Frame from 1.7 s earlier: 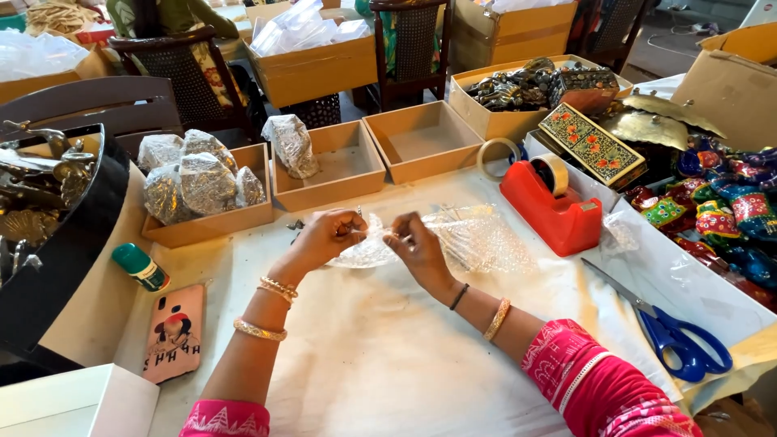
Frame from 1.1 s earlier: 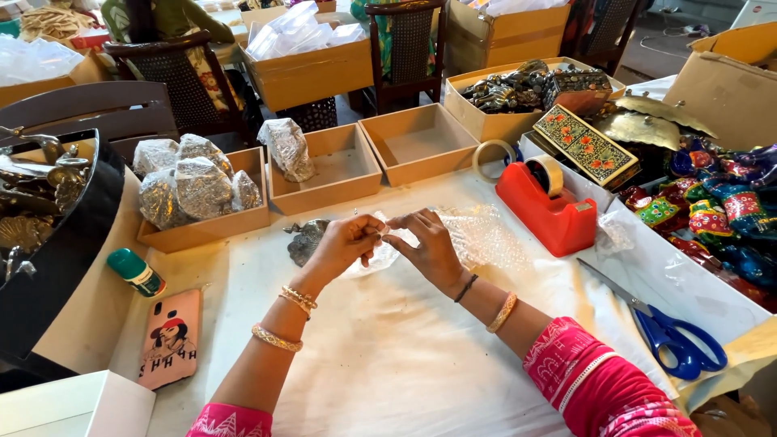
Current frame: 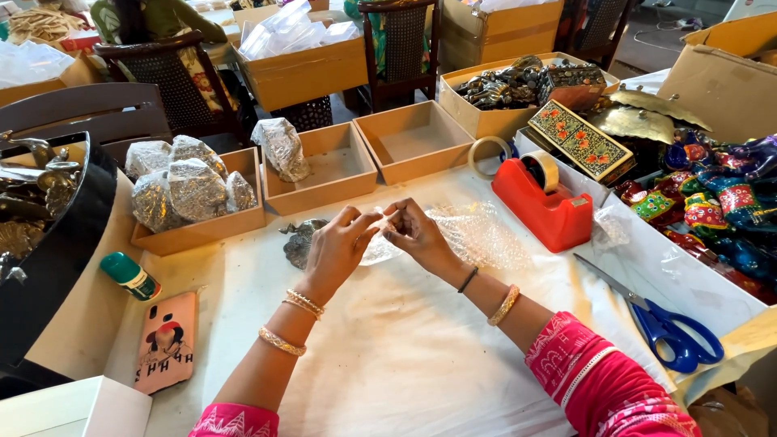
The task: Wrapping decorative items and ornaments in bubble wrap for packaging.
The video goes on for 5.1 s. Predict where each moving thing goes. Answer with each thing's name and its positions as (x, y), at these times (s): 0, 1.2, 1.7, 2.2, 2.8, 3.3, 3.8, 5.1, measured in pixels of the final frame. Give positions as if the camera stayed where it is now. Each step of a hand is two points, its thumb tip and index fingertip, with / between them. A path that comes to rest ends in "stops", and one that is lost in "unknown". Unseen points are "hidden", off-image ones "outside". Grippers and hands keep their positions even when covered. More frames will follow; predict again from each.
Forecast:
clear bubble wrap sheet: (379, 244) (406, 243) (390, 249) (383, 248) (374, 255) (370, 254) (382, 260) (370, 278)
left hand: (377, 230)/(379, 218) (393, 260)/(395, 252) (386, 240)/(390, 233) (382, 238)/(377, 232) (348, 217)/(350, 210) (339, 215)/(344, 208) (382, 235)/(374, 218) (359, 223)/(358, 233)
right hand: (383, 233)/(386, 216) (405, 215)/(401, 218) (394, 222)/(392, 227) (391, 222)/(391, 224) (395, 225)/(391, 219) (396, 223)/(398, 218) (389, 226)/(392, 218) (377, 254)/(380, 249)

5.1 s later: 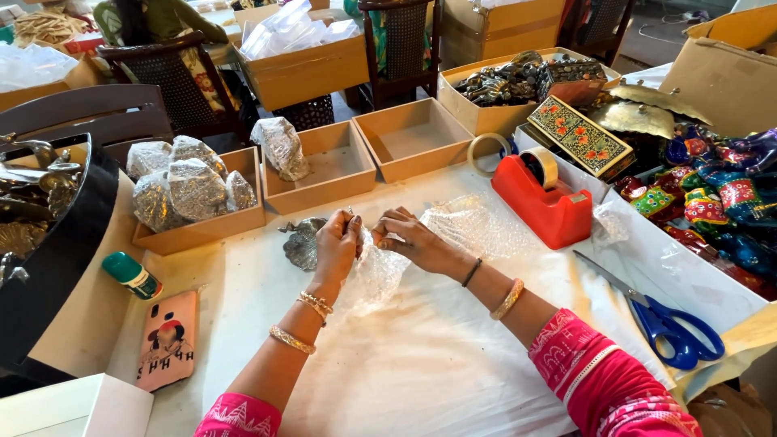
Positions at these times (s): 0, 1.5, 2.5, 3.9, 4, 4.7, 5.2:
clear bubble wrap sheet: (370, 273) (370, 269) (340, 236) (385, 288) (386, 289) (388, 284) (384, 282)
clear bubble wrap sheet: (476, 227) (476, 227) (476, 227) (460, 242) (458, 245) (457, 236) (463, 227)
left hand: (359, 218)/(358, 229) (366, 233)/(354, 227) (301, 200)/(308, 204) (419, 296)/(423, 260) (415, 289)/(414, 252) (413, 288)/(400, 246) (386, 301)/(378, 259)
right hand: (377, 249)/(380, 244) (383, 228)/(385, 230) (402, 239)/(399, 221) (456, 196)/(444, 199) (444, 219)/(433, 209) (420, 213)/(419, 205) (407, 259)/(400, 225)

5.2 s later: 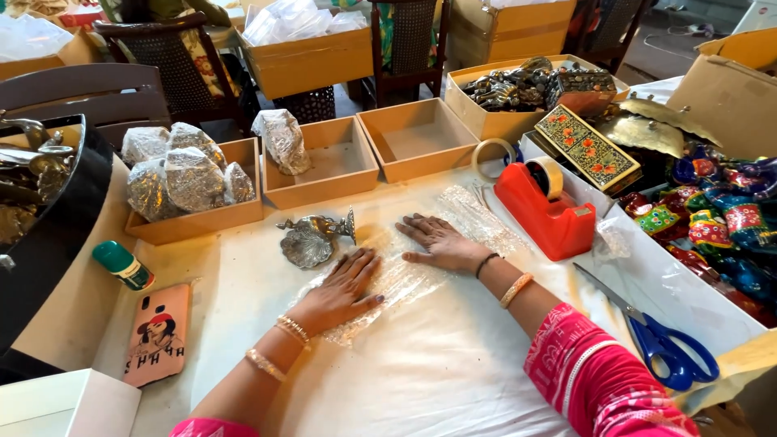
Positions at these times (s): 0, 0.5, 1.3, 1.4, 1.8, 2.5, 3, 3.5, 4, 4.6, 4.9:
clear bubble wrap sheet: (379, 279) (373, 268) (361, 270) stops
small ornate studded chest with red sides: (582, 91) (582, 91) (582, 91) (582, 91) (582, 91) (570, 81) (587, 45) (494, 76) (411, 212) (397, 248) (394, 241)
left hand: (380, 298)/(375, 256) (347, 318)/(344, 270) (329, 289)/(330, 262) (367, 279)/(370, 257) (416, 317)/(426, 270) (422, 324)/(430, 268) (419, 328)/(429, 270) (412, 332)/(430, 275) (372, 272)/(356, 267) (388, 272)/(364, 260) (403, 270)/(375, 236)
right hand: (404, 258)/(398, 223) (410, 266)/(399, 225) (408, 271)/(396, 227) (407, 269)/(396, 227) (459, 174)/(460, 154) (549, 85)/(596, 50) (585, 36)/(627, 22) (514, 78)/(524, 45) (429, 228)/(414, 186) (413, 270)/(389, 227) (394, 259)/(395, 216)

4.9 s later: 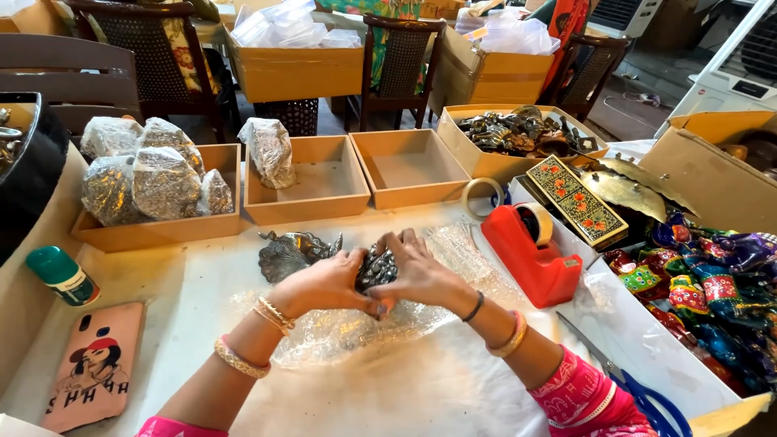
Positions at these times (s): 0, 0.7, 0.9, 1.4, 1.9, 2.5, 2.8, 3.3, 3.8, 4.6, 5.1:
clear bubble wrap sheet: (346, 324) (346, 324) (346, 324) (346, 324) (346, 324) (346, 324) (346, 324) (346, 324) (346, 324) (354, 324) (367, 334)
clear bubble wrap sheet: (452, 261) (452, 283) (450, 278) (458, 265) (438, 272) (414, 287) (404, 288) (406, 289) (404, 287) (391, 288) (396, 275)
small ornate studded chest with red sides: (379, 277) (388, 287) (390, 286) (409, 287) (400, 287) (398, 297) (399, 294) (401, 295) (398, 292) stops
left hand: (385, 309)/(356, 266) (373, 310)/(371, 257) (371, 311)/(373, 258) (390, 318)/(395, 259) (401, 314)/(380, 250) (374, 285)/(384, 226) (374, 278)/(379, 263) (398, 298)/(375, 265) (397, 302)/(374, 270) (336, 340)/(323, 305) (348, 341)/(340, 329)
right hand: (376, 296)/(381, 248) (451, 271)/(448, 241) (453, 251)/(457, 239) (460, 234)/(463, 216) (412, 232)/(413, 200) (396, 261)/(384, 244) (414, 312)/(389, 273) (426, 319)/(385, 261) (421, 314)/(383, 261) (398, 321)/(373, 267) (406, 324)/(368, 270)

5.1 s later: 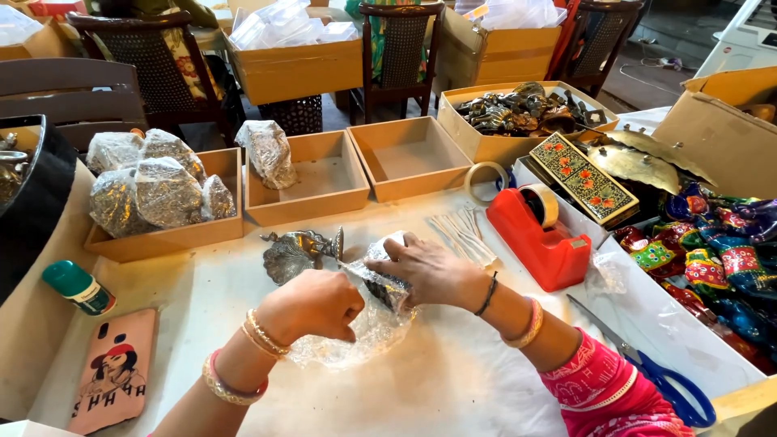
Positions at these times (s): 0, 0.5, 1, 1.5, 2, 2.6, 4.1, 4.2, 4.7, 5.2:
clear bubble wrap sheet: (358, 328) (378, 297) (375, 253) (382, 254) (392, 263) (393, 265) (385, 235) (384, 228) (394, 237) (398, 250)
small ornate studded chest with red sides: (391, 282) (397, 269) (398, 275) (401, 271) (405, 271) (408, 270) (396, 244) (392, 237) (399, 247) (401, 263)
left hand: (348, 336)/(340, 324) (357, 330)/(362, 331) (385, 271)/(391, 252) (389, 279)/(381, 268) (400, 282)/(397, 251) (400, 282)/(399, 252) (399, 292)/(405, 248) (387, 288)/(403, 250) (389, 294)/(407, 265) (390, 256)/(353, 211)
right hand: (406, 316)/(364, 264) (400, 297)/(378, 286) (392, 288)/(395, 274) (408, 275)/(404, 271) (407, 278)/(433, 284) (461, 269)/(473, 270) (415, 258)/(402, 223) (418, 258)/(407, 213) (409, 244)/(403, 205) (408, 245)/(406, 216)

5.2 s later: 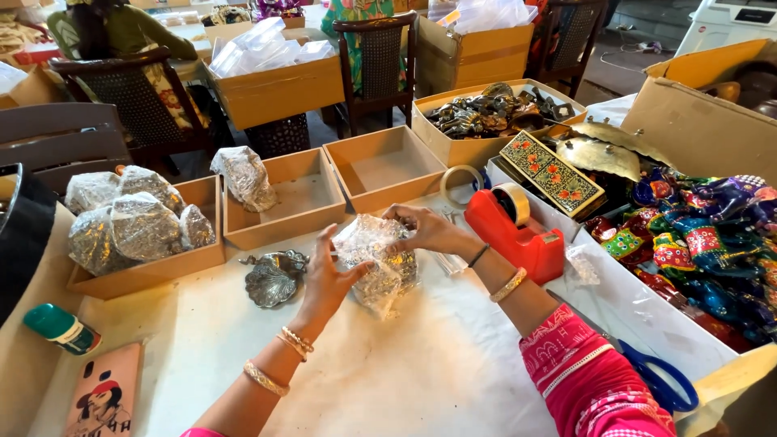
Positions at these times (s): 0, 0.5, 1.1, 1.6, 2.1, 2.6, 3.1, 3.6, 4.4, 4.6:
clear bubble wrap sheet: (376, 257) (383, 260) (382, 259) (384, 262) (385, 262) (386, 264) stops
left hand: (372, 264)/(331, 223) (374, 248)/(365, 232) (369, 248)/(342, 226) (366, 242)/(355, 232) (371, 244)/(375, 235) (372, 241)/(371, 230) (374, 247)/(373, 233) (373, 244)/(358, 239) (368, 239)/(361, 235) (365, 241)/(362, 239)
right hand: (389, 252)/(386, 223) (387, 243)/(390, 226) (388, 241)/(394, 222) (380, 237)/(386, 228) (385, 237)/(391, 229) (392, 238)/(387, 228) (391, 239)/(389, 234) (385, 231)/(386, 230) (378, 241)/(381, 233) (377, 243)/(377, 235)

